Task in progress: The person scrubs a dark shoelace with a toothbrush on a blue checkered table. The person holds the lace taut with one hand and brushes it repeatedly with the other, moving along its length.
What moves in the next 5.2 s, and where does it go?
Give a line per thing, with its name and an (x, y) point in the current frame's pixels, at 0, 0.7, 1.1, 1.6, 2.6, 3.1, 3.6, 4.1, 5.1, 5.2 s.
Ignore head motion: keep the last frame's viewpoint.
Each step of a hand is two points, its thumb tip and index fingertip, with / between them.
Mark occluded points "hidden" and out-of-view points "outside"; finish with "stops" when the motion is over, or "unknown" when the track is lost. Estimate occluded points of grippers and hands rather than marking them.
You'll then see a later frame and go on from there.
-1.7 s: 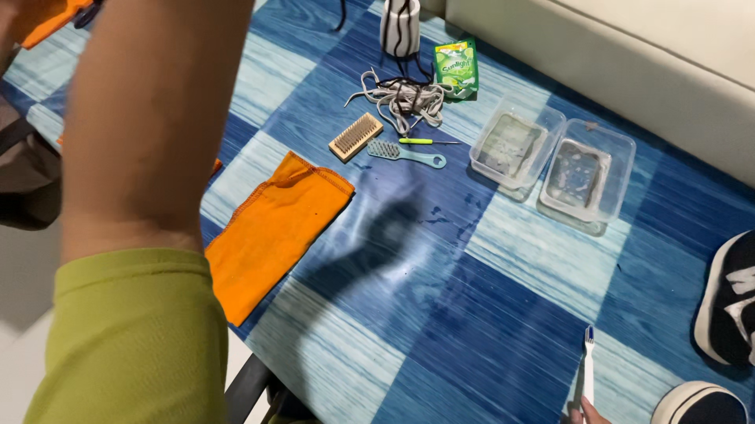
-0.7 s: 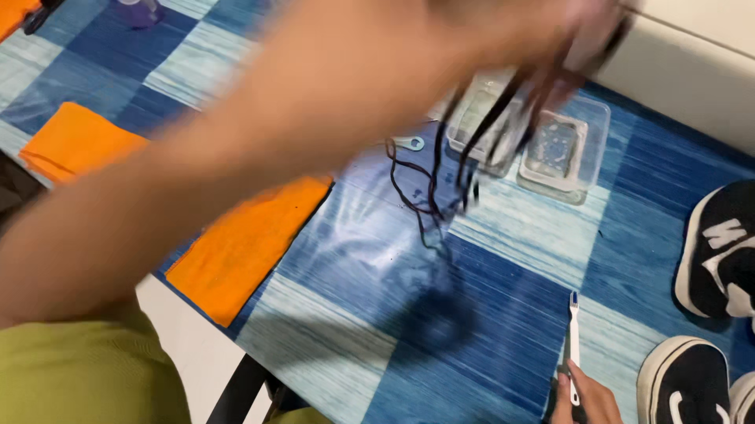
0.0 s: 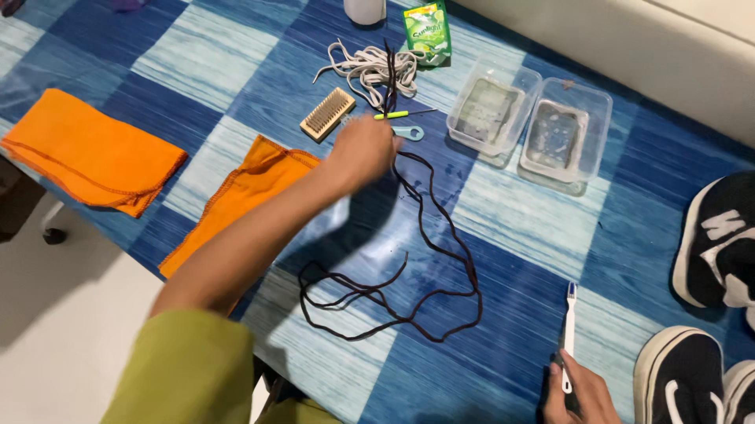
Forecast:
black shoelace: (454, 265) (450, 250) (455, 271) (467, 301) (457, 287) (456, 298) (558, 269) (466, 284) (545, 272) (561, 285)
black shoelace: (360, 300) (362, 297) (363, 310) (373, 287) (367, 287) (364, 276) (404, 281) stops
white toothbrush: (569, 334) (575, 334) (576, 325) stops
left hand: (401, 144)/(376, 152) (404, 81)/(401, 88) (490, 245)/(504, 232) (457, 335)/(475, 328) (450, 287)/(440, 286) (455, 291)/(444, 294) (443, 285)/(430, 288) (456, 293)/(446, 297) (444, 280)/(452, 273) (439, 280)/(445, 286)
right hand: (556, 366)/(561, 351) (557, 363)/(566, 348) (557, 354)/(580, 345) (542, 343)/(542, 337) (484, 289)/(482, 289) (463, 299)/(463, 281) (621, 268)/(606, 277) (461, 285)/(472, 278) (581, 266)/(556, 270) (602, 271)/(576, 289)

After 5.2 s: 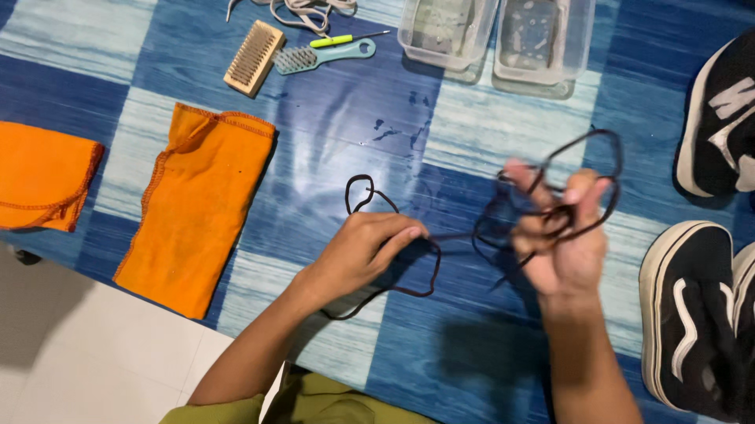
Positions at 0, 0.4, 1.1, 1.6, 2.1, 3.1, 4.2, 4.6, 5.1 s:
black shoelace: (554, 210) (576, 207) (547, 201) (471, 199) (455, 228) (431, 197) (364, 179) (313, 188) (323, 180)
black shoelace: (383, 241) (389, 247) (337, 78) (341, 42) stops
left hand: (417, 232)/(426, 236) (408, 291)/(417, 228) (330, 80)/(325, 59) (438, 252)/(430, 155) (451, 249)/(442, 171) (361, 183)/(334, 123) (273, 174)/(273, 182) (215, 165)/(204, 174) (447, 201)/(457, 173)
right hand: (600, 184)/(572, 210) (629, 179)/(590, 208) (588, 173)/(562, 203) (496, 202)/(470, 197) (497, 228)/(481, 171) (506, 212)/(500, 204) (553, 218)/(545, 211) (584, 205)/(571, 202) (562, 242)/(585, 254)

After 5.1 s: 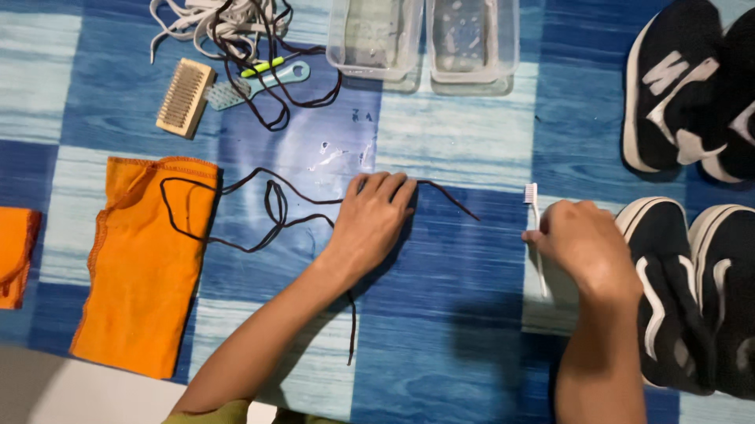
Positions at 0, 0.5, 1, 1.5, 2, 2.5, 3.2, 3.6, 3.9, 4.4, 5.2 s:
white toothbrush: (538, 236) (523, 51) (476, 34) (523, 45) (492, 199) (472, 202) (443, 211) (465, 199) (451, 214) (468, 205) (465, 216)
left hand: (407, 213)/(412, 184) (410, 232)/(417, 204) (412, 219)/(409, 209) (408, 223)/(419, 212) (410, 223)/(413, 215) (415, 217)/(406, 217) (410, 217)/(406, 223) (412, 218)/(407, 222) (417, 222)/(413, 224) (421, 223)/(410, 228) (414, 260)/(441, 205)
right hand: (527, 236)/(551, 245) (547, 107)/(530, 71) (496, 56)/(490, 52) (536, 77)/(527, 60) (506, 215)/(500, 195) (485, 221)/(473, 206) (476, 236)/(458, 222) (480, 227)/(462, 211) (472, 234)/(454, 221) (474, 226)/(469, 215) (469, 232)/(462, 229)

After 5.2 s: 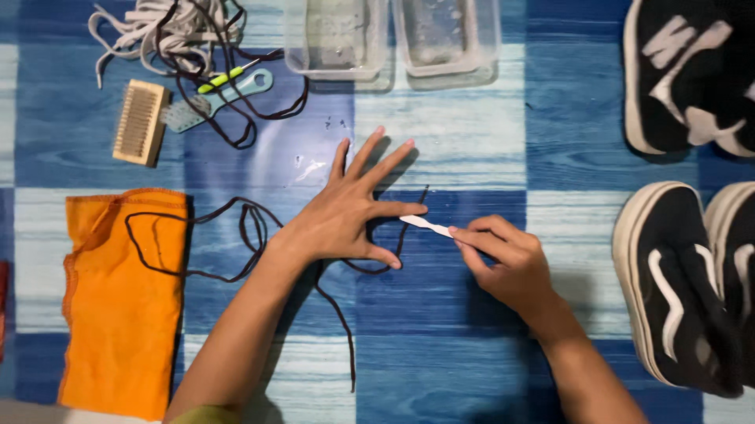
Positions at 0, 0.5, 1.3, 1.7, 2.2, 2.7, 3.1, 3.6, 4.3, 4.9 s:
black shoelace: (255, 240) (255, 241) (264, 246) (265, 244) (269, 244) (267, 240) (268, 232) (276, 226) (305, 243) (299, 242)
white toothbrush: (448, 232) (440, 243) (450, 227) (450, 222) (447, 224) (447, 232) (475, 204) (491, 188) (504, 161) (444, 199)
left hand: (401, 275)/(425, 212) (398, 272)/(425, 197) (413, 272)/(417, 167) (377, 292)/(409, 167) (383, 287)/(404, 159) (397, 250)/(401, 156) (379, 179)/(377, 176) (385, 187)/(380, 185) (385, 234)/(378, 235) (381, 214)/(375, 214)
right hand: (459, 238)/(451, 235) (457, 240)/(447, 235) (458, 231)/(451, 224) (459, 228)/(452, 220) (455, 233)/(450, 224) (455, 239)/(449, 232) (480, 212)/(474, 206) (502, 200)/(496, 187) (521, 180)/(512, 168) (460, 217)/(443, 207)

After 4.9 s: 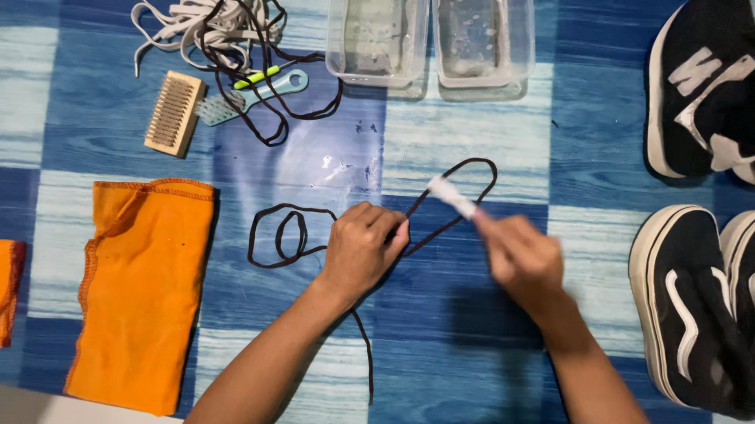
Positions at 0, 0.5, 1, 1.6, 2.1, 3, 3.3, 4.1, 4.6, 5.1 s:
white toothbrush: (471, 211) (472, 201) (446, 225) (458, 218) (473, 202) (458, 215) (484, 196) (459, 220) (454, 224) (476, 203)
right hand: (485, 229)/(470, 218) (481, 220)/(469, 208) (477, 228)/(460, 223) (476, 230)/(460, 217) (487, 220)/(475, 207) (473, 229)/(463, 219) (491, 217)/(483, 204) (473, 235)/(462, 222) (470, 234)/(460, 224) (487, 222)/(476, 211)

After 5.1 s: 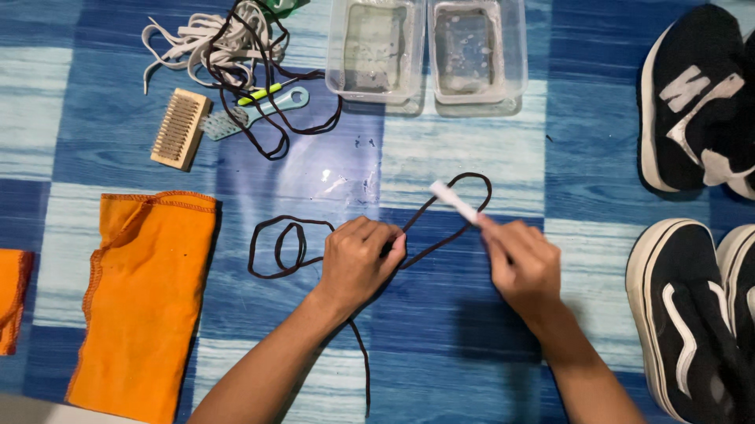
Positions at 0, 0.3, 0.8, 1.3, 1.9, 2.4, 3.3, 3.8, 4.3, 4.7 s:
black shoelace: (323, 254) (323, 255) (323, 255) (324, 254) (323, 254) (323, 255) (342, 260) (364, 280) (369, 315) (373, 313)
white toothbrush: (472, 216) (487, 208) (457, 232) (471, 220) (483, 213) (480, 212) (514, 198) (520, 197) (526, 194) (511, 203)
left hand: (402, 236)/(397, 237) (402, 237)/(397, 238) (402, 236)/(397, 238) (402, 236)/(396, 237) (402, 237)/(396, 237) (402, 237)/(397, 237) (400, 283)/(395, 285) (373, 321)/(372, 326) (415, 195)/(425, 191) (454, 162)/(483, 160)
right hand: (483, 235)/(472, 223) (492, 228)/(484, 214) (473, 245)/(463, 233) (484, 234)/(477, 225) (491, 230)/(485, 221) (492, 225)/(488, 216) (518, 210)/(513, 200) (525, 208)/(524, 193) (529, 203)/(527, 190) (513, 210)/(509, 203)

